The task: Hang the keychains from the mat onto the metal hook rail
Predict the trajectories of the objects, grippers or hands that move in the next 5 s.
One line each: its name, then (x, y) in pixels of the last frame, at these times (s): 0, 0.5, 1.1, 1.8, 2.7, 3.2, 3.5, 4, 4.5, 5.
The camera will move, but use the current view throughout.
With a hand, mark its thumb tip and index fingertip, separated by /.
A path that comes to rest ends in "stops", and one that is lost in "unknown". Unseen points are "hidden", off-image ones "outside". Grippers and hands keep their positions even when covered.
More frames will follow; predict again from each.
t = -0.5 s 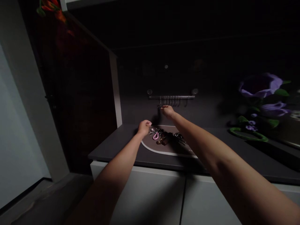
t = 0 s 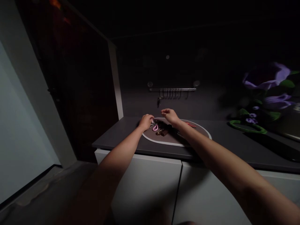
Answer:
small silver key bunch: hidden hidden (156, 123) (156, 119) (160, 118) (166, 106) (165, 100) (163, 99) (163, 101) (164, 102)
left hand: (152, 120)/(155, 119) (154, 121)/(155, 121) (153, 119)/(154, 120) (156, 114)/(155, 114) (158, 115)/(157, 116) (157, 118)/(158, 120) stops
right hand: (162, 113)/(160, 112) (162, 122)/(159, 121) (161, 122)/(159, 122) (158, 117)/(156, 116) (163, 114)/(163, 115) (167, 102)/(167, 104) (168, 96)/(167, 97) (165, 96)/(165, 96) (165, 98)/(165, 98) (164, 101)/(165, 100)

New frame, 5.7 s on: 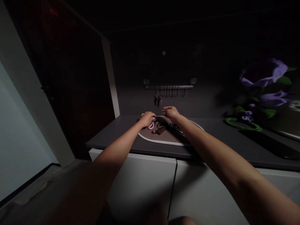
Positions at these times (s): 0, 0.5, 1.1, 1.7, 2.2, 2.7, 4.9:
black-headed keys on a ring: hidden (157, 122) (156, 120) (158, 115) (158, 116) (161, 115) (163, 99)
left hand: (154, 118)/(157, 117) (154, 119)/(155, 121) (155, 114)/(155, 115) (158, 112)/(156, 112) (159, 112)/(156, 113) (159, 112)/(158, 113) (154, 115)/(156, 115)
right hand: (162, 111)/(163, 108) (164, 119)/(162, 117) (162, 118)/(159, 118) (159, 112)/(158, 113) (158, 113)/(159, 114) (162, 111)/(162, 113) (164, 97)/(163, 96)

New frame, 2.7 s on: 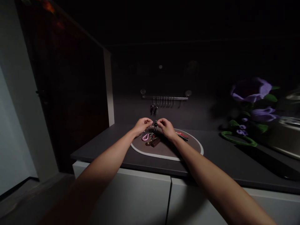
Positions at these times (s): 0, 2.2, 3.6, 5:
black-headed keys on a ring: (155, 125) (158, 109) stops
keychain with dark fob: hidden hidden (152, 132) (153, 125)
left hand: (154, 122)/(153, 123) (149, 125)/(151, 125) (149, 133)/(153, 130) (150, 126)/(151, 123)
right hand: (157, 122)/(157, 123) (160, 107)/(159, 107) (158, 128)/(156, 128) (156, 125)/(155, 123)

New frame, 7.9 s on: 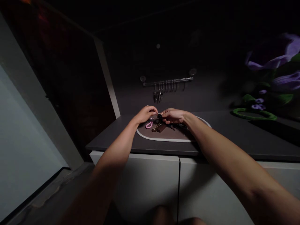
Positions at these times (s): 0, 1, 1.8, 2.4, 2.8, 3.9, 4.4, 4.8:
keychain with dark fob: (159, 117) (155, 110) (158, 109) (165, 100) (165, 92) hidden (163, 95) (163, 93)
left hand: (156, 113)/(157, 114) (151, 107)/(152, 108) (157, 106)/(157, 108) (155, 108)/(156, 111) (152, 109)/(153, 111) (152, 112)/(154, 113) (151, 114)/(153, 114) (151, 116)/(153, 116)
right hand: (160, 117)/(161, 117) (158, 110)/(158, 109) (158, 107)/(159, 108) (164, 95)/(167, 98) (165, 85)/(165, 89) unknown

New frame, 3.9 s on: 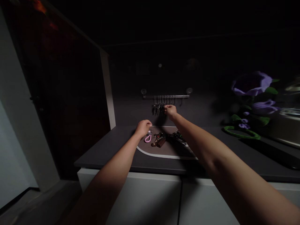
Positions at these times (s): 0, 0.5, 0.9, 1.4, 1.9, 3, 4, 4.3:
pink loop keychain: (148, 138) (148, 138) (148, 138) (148, 138) (153, 134) (153, 132) (166, 120) (167, 112)
left hand: (151, 125)/(153, 126) (149, 127)/(152, 127) (149, 129)/(151, 129) (149, 129)/(149, 129) (153, 121)/(152, 123) (155, 118)/(154, 119) (158, 124)/(157, 124) (158, 125)/(157, 126)

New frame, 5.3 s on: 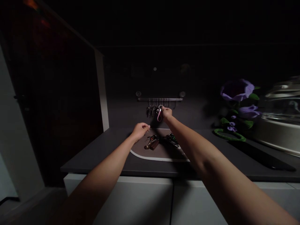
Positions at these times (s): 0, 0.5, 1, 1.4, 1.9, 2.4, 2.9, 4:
left hand: (150, 126)/(150, 129) (149, 127)/(149, 128) (149, 134)/(151, 132) (151, 137)/(151, 137) (149, 137)/(149, 137) (147, 132)/(148, 130) (146, 126)/(146, 124) (149, 124)/(148, 121)

